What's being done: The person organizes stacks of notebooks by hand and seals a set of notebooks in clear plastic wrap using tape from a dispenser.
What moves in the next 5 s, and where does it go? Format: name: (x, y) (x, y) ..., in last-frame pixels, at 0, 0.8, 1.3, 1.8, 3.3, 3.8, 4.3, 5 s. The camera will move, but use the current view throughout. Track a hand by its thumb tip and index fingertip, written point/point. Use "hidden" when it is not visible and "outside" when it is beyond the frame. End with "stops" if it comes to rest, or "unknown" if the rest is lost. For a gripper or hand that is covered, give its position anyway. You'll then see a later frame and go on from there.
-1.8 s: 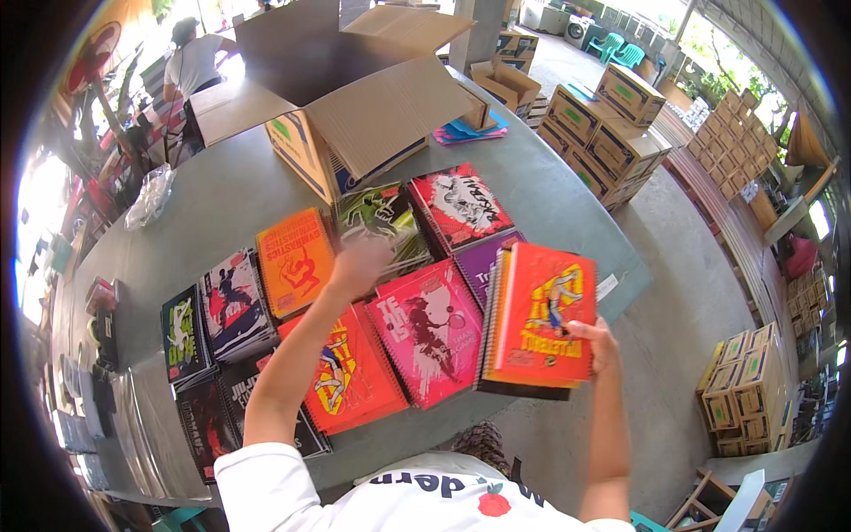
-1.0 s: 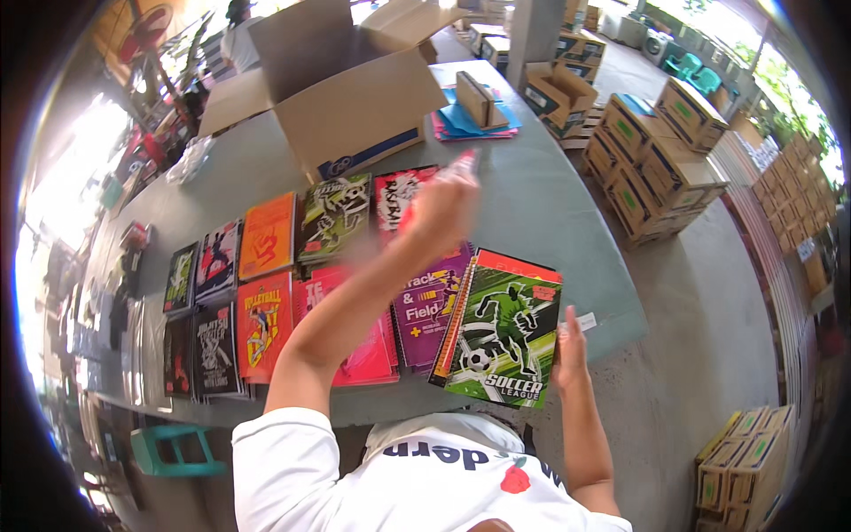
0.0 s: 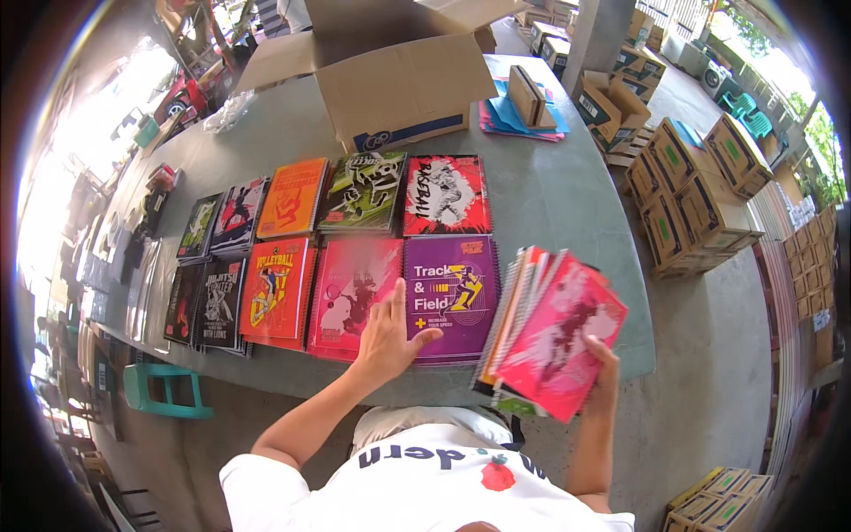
stack of spiral notebooks: (548, 332) (530, 336) (306, 379) (171, 439) (123, 297) (138, 283) stops
pink tennis notebook: (564, 338) (572, 299) hidden hidden hidden hidden hidden hidden
purple track and field notebook: (449, 297) (531, 354) hidden hidden hidden hidden hidden hidden
left hand: (438, 334)/(407, 282) (564, 323)/(566, 307) (287, 362)/(275, 362) (169, 438)/(173, 431) (147, 319)/(146, 296) (141, 321)/(156, 310) (138, 314)/(154, 307) (140, 298)/(146, 295)
right hand: (593, 338)/(582, 321) (583, 331)/(558, 319) (430, 347)/(405, 325) (185, 408)/(190, 428) (128, 314)/(138, 288) (147, 309)/(169, 303) (149, 312)/(171, 312) (186, 295)/(199, 288)

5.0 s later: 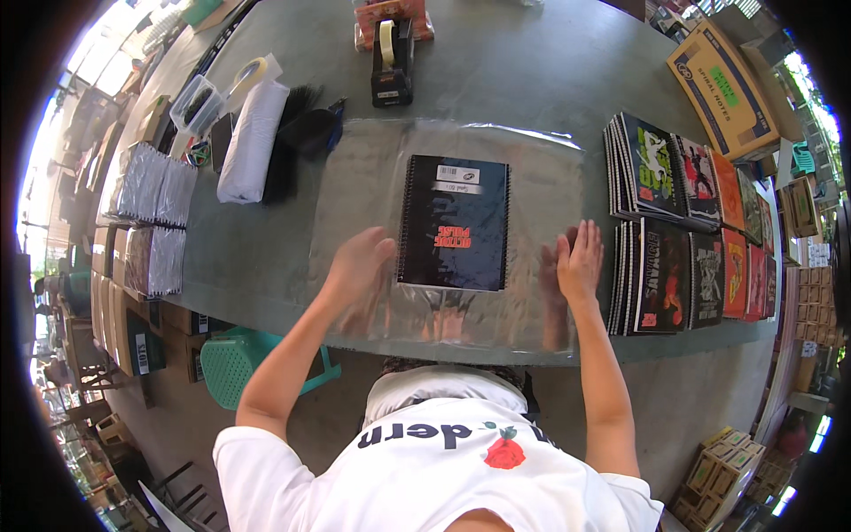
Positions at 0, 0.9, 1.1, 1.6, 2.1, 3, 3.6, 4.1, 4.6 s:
clear plastic wrap sheet: (447, 237) (455, 232) (460, 233) (453, 230) (435, 232) (423, 227) (433, 232) (444, 237) (450, 237)
left hand: (388, 244)/(378, 233) (408, 201)/(396, 184) (417, 210)/(405, 191) (439, 198)/(418, 165) (509, 188)/(507, 137) (384, 166)/(381, 158) (448, 236)/(440, 234) (443, 290)/(457, 272) (433, 132)/(441, 131)
right hand: (549, 243)/(567, 233) (553, 247)/(552, 256) (582, 235)/(565, 268) (489, 246)/(502, 252) (425, 259)/(444, 269) (447, 265)/(452, 214) (457, 278)/(451, 204) (456, 274)/(437, 240) (452, 280)/(460, 251)

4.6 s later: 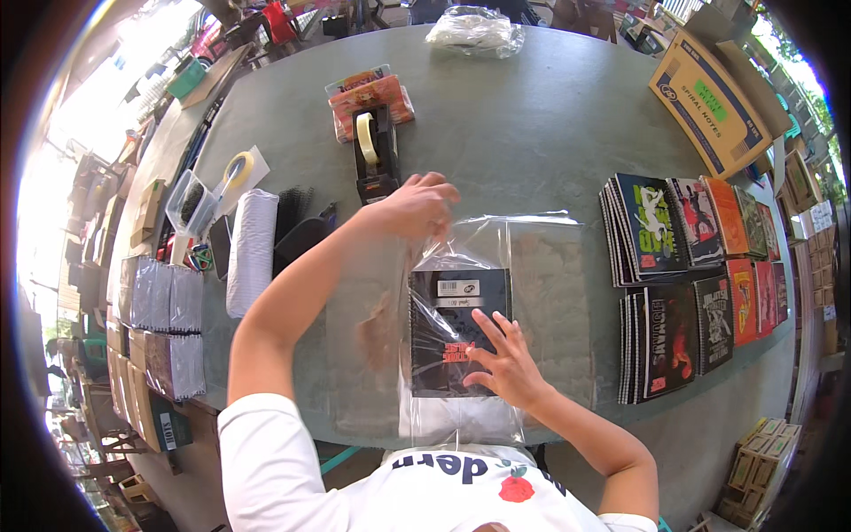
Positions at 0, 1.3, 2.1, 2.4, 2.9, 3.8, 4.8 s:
stack of spiral notebooks: (460, 332) (460, 332) (486, 361) (491, 357) (492, 349) (487, 352) (480, 347)
clear plastic wrap sheet: (460, 330) (460, 330) (484, 361) (485, 372) (495, 366) (483, 352) (480, 337)
left hand: (431, 234)/(439, 231) (487, 325)/(472, 312) (434, 410)/(429, 307) (402, 407)/(413, 368) (443, 387)/(478, 354) (465, 318)/(469, 304) (464, 347)/(462, 299)
right hand: (465, 382)/(470, 355) (469, 353)/(476, 277) (514, 402)/(528, 322) (526, 398)/(531, 304) (513, 366)/(553, 331) (496, 382)/(494, 368) (498, 338)/(540, 284)

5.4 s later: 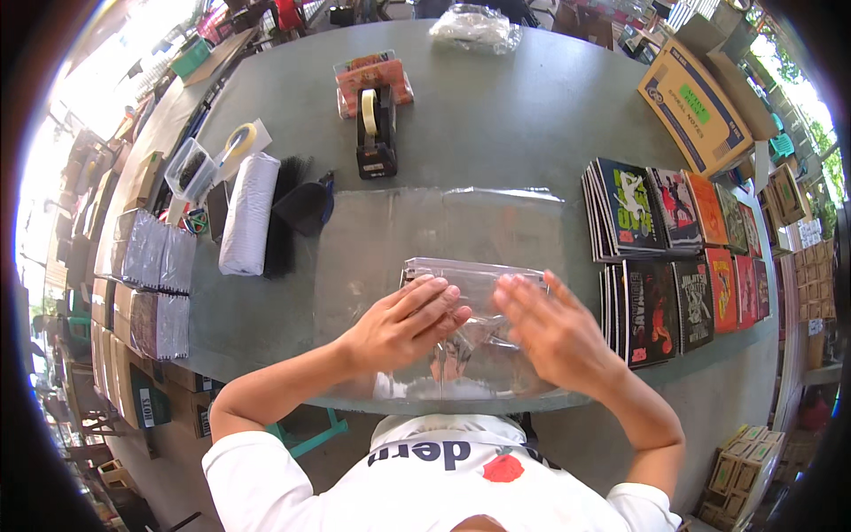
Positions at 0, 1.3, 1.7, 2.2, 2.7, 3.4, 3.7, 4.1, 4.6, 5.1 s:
stack of spiral notebooks: (473, 290) (466, 279) (461, 294) (474, 290) (484, 305) (485, 309) (481, 305) (486, 310) (484, 313) (485, 304)
clear plastic wrap sheet: (473, 295) (467, 283) (462, 298) (467, 302) (484, 302) (493, 304) (482, 302) (486, 316) (481, 323) (485, 308)
left hand: (436, 327)/(461, 310) (412, 308)/(426, 328) (499, 388)/(495, 386) (512, 467)/(535, 451) (454, 337)/(437, 267) (482, 331)/(500, 277) (448, 414)/(479, 402) (454, 315)/(451, 314) (483, 308)/(483, 308) (433, 258)/(436, 233)
right hand: (517, 338)/(498, 296) (492, 311)/(464, 272) (488, 328)/(466, 271) (441, 308)/(413, 236) (519, 320)/(530, 259) (514, 350)/(541, 323) (512, 350)/(501, 322) (506, 351)/(495, 319) (493, 359)/(476, 339) (495, 356)/(489, 333)

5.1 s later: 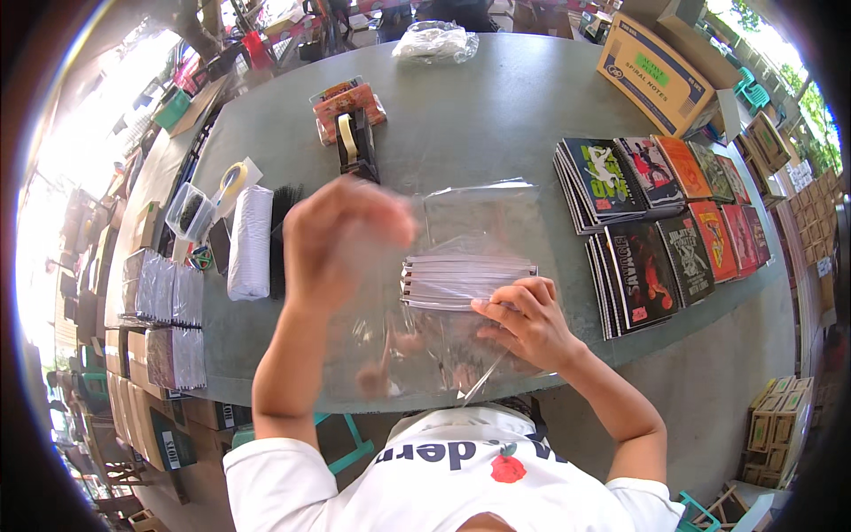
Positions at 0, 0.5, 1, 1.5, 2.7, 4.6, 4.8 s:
left hand: (398, 234)/(396, 211) (445, 339)/(414, 232) (443, 278)/(462, 247) (445, 331)/(447, 329) (375, 281)/(388, 304) (111, 297)/(110, 299) (399, 174)/(398, 167)
right hand: (488, 333)/(476, 309) (483, 315)/(486, 302) (490, 287)/(487, 260) (493, 320)/(477, 276) (500, 304)/(460, 273) (239, 484)/(221, 486) outside

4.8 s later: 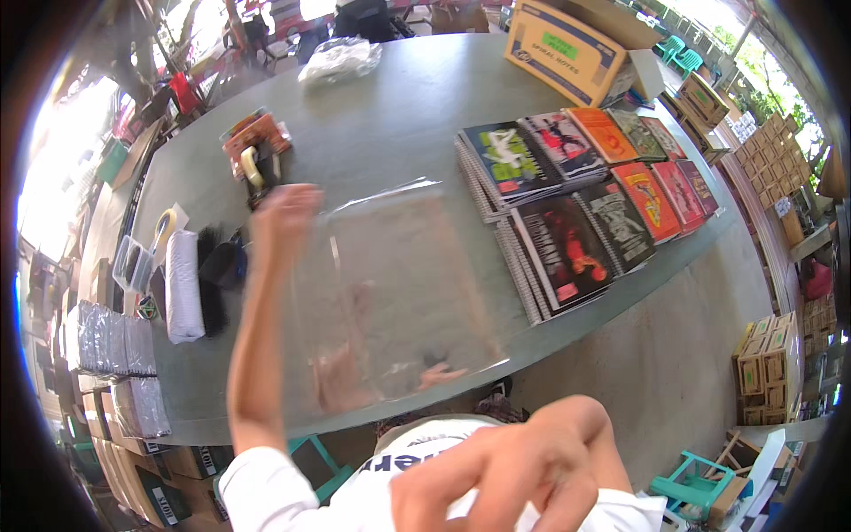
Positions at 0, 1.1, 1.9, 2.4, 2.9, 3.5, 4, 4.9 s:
stack of spiral notebooks: hidden (639, 240) (638, 215) (653, 200) (669, 203) (683, 209) (685, 210) (698, 202)
black basketball notebook: (564, 250) (581, 220) (620, 223) hidden hidden hidden hidden hidden
black jiujitsu notebook: (616, 223) (616, 223) (633, 214) (653, 199) hidden hidden hidden hidden
white and navy martial arts notebook: (562, 141) (562, 141) (562, 141) (561, 139) (675, 199) hidden hidden hidden
red-orange volleyball notebook: (648, 199) (648, 199) (648, 199) (648, 199) (638, 191) (690, 207) (692, 208) hidden
orange gymnastics notebook: (605, 134) (605, 134) (605, 134) (605, 134) (605, 134) (605, 134) (605, 127) (714, 197)
pink tennis notebook: (678, 192) (678, 192) (678, 192) (678, 192) (678, 192) (678, 192) (678, 192) (652, 191)
left hand: (293, 199)/(293, 192) (590, 239)/(603, 225) (621, 198)/(626, 186) (569, 165)/(563, 151) (663, 229)/(648, 207) (647, 154)/(647, 144) (594, 144)/(583, 121) (673, 233)/(668, 207)
right hand: outside (649, 234)/(640, 226) (655, 213)/(644, 204) (671, 205)/(658, 197) (681, 199)/(670, 189) (701, 192)/(684, 196) (701, 207)/(690, 199) (709, 195)/(698, 190)

